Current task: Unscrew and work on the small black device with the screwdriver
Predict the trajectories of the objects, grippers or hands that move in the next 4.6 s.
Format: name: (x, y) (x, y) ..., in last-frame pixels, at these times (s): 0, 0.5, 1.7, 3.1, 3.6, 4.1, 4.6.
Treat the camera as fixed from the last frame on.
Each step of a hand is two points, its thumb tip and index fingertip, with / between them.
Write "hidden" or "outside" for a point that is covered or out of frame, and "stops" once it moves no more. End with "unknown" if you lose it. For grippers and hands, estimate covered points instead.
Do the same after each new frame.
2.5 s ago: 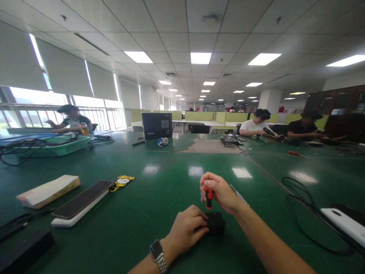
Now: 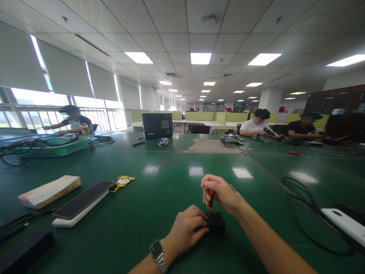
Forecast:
red and black screwdriver: (210, 199) (210, 199) (209, 198) (216, 198) (217, 199) (216, 206) (209, 212)
small black box device: (214, 222) (214, 222) (214, 222) (193, 203) stops
left hand: (209, 230)/(208, 229) (209, 230)/(208, 229) (207, 229)/(209, 229) (190, 203)/(189, 197) (190, 204)/(190, 198) (191, 207)/(191, 200) (190, 207)/(190, 201)
right hand: (204, 184)/(203, 187) (205, 179)/(205, 193) (205, 179)/(202, 185) (215, 201)/(216, 206) (216, 202)/(217, 208) (215, 206)/(215, 213) (207, 211)/(207, 218)

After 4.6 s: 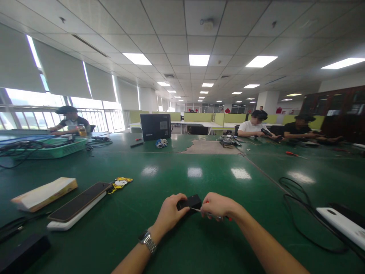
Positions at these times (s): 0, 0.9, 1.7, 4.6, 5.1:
red and black screwdriver: (206, 212) (212, 205) (210, 212) (236, 187) (216, 189)
small black box device: (190, 204) (190, 203) (187, 204) (11, 247) (11, 247)
small black box device: (23, 254) (23, 254) (23, 254) (119, 242) (206, 222)
left hand: (187, 208)/(188, 202) (189, 208)/(186, 206) (189, 208)/(185, 208) (132, 245)/(138, 231) (209, 232)/(211, 214)
right hand: (205, 212)/(205, 219) (204, 209)/(206, 213) (195, 209)/(195, 211) (228, 183)/(234, 191) (218, 159)/(219, 170)

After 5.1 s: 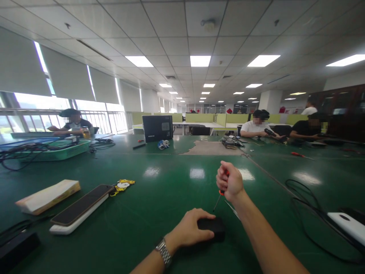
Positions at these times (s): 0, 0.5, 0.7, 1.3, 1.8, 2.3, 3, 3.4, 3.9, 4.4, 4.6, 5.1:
red and black screwdriver: (221, 193) (217, 197) (217, 196) (216, 194) (216, 196) (215, 197) stops
right hand: (222, 161)/(224, 173) (211, 169)/(215, 180) (211, 171)/(214, 180) (212, 175)/(209, 179) (212, 174)/(211, 179) (210, 176)/(209, 179) (210, 173)/(208, 176) (209, 173)/(206, 176) (210, 172)/(207, 177) (208, 176)/(208, 183) (208, 180)/(204, 183) (208, 178)/(206, 181)

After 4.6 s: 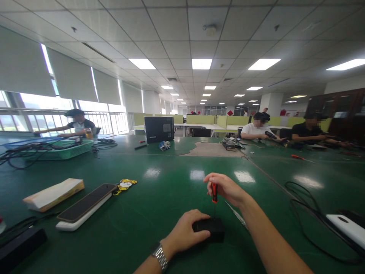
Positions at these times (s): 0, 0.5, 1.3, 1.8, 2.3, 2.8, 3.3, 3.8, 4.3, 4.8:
right hand: (209, 179)/(205, 183) (209, 178)/(207, 180) (209, 177)/(208, 177) (207, 183)/(207, 182) (209, 180)/(207, 180) (210, 181)/(207, 179) (213, 175)/(214, 176) (209, 178)/(211, 184) (208, 179)/(210, 184) (206, 180)/(208, 185)

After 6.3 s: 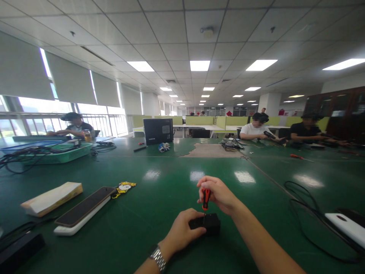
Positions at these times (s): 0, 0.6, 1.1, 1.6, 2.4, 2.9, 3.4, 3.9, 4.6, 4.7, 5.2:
right hand: (201, 185)/(199, 188) (200, 183)/(199, 183) (199, 184)/(196, 184) (200, 183)/(198, 181) (199, 182)/(198, 182) (200, 180)/(196, 186) (200, 182)/(197, 184) (200, 178)/(200, 189) (200, 181)/(199, 184) stops

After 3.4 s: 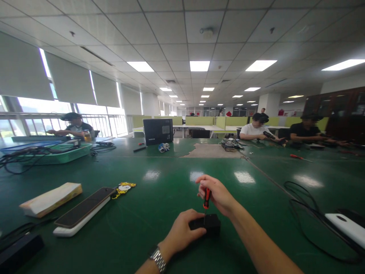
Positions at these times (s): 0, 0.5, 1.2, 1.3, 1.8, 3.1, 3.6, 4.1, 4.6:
right hand: (200, 182)/(197, 184) (200, 178)/(200, 189) (200, 182)/(199, 184) (200, 182)/(199, 184) (201, 182)/(198, 183) (200, 182)/(197, 184) (200, 181)/(200, 181) (200, 181)/(201, 190) (200, 181)/(200, 184)

